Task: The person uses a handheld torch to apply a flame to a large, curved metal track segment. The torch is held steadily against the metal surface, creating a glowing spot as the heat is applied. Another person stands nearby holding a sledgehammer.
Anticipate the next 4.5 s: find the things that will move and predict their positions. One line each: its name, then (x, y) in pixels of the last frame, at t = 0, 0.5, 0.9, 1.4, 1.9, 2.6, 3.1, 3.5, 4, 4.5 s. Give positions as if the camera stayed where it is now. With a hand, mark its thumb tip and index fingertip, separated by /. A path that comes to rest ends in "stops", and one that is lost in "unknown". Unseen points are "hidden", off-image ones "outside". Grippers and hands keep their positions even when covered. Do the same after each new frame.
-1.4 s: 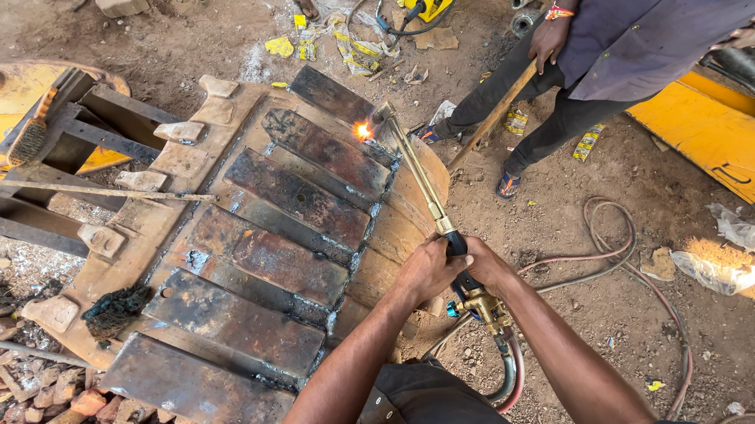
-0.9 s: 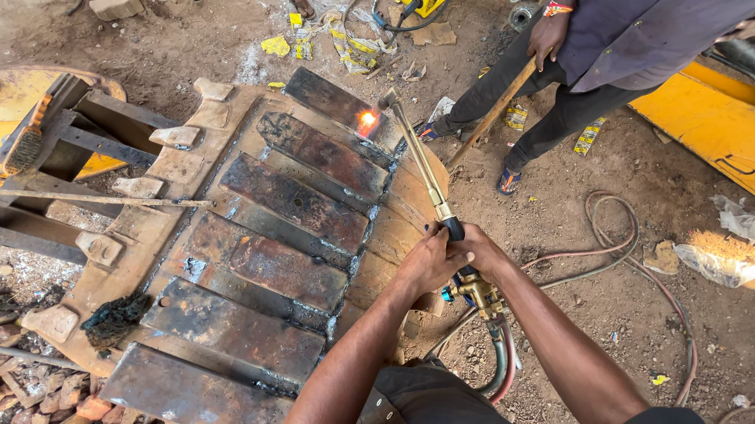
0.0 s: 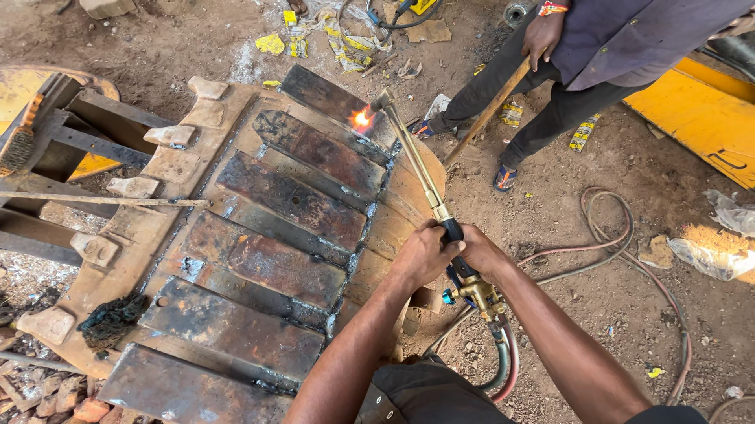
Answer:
brass gas cutting torch: (444, 217) (445, 227) (445, 214) (447, 205) (448, 217) (446, 222) (448, 202) (445, 204) (443, 219) (443, 224)
left hand: (460, 247)/(446, 243) (457, 250)/(449, 250) (457, 254)/(446, 241) (461, 255)/(449, 239) (462, 251)/(449, 248) (461, 250)/(447, 249) (466, 255)/(448, 225) (464, 249)/(447, 239) (462, 251)/(443, 254) (462, 249)/(443, 256)
right hand: (445, 248)/(435, 239) (445, 267)/(440, 253) (444, 247)/(437, 237) (445, 242)/(440, 227) (447, 251)/(443, 243) (447, 257)/(441, 248) (445, 236)/(440, 228) (446, 242)/(442, 231) (443, 253)/(435, 245) (442, 257)/(439, 251)

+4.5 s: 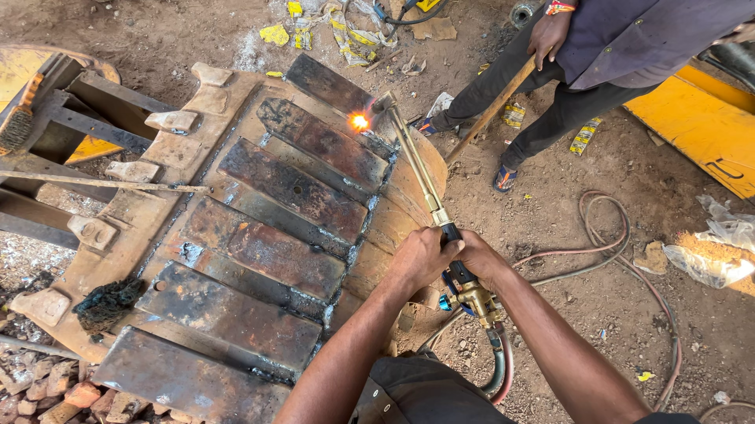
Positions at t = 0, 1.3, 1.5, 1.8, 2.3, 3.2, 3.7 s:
brass gas cutting torch: (442, 220) (447, 213) (446, 220) (445, 226) (445, 204) (442, 213) (443, 218)
right hand: (440, 253)/(437, 248) (446, 248)/(441, 241) (448, 255)/(442, 247) (444, 266)/(441, 258) (442, 240)/(436, 231) (442, 248)/(435, 241) (442, 250)/(438, 246)

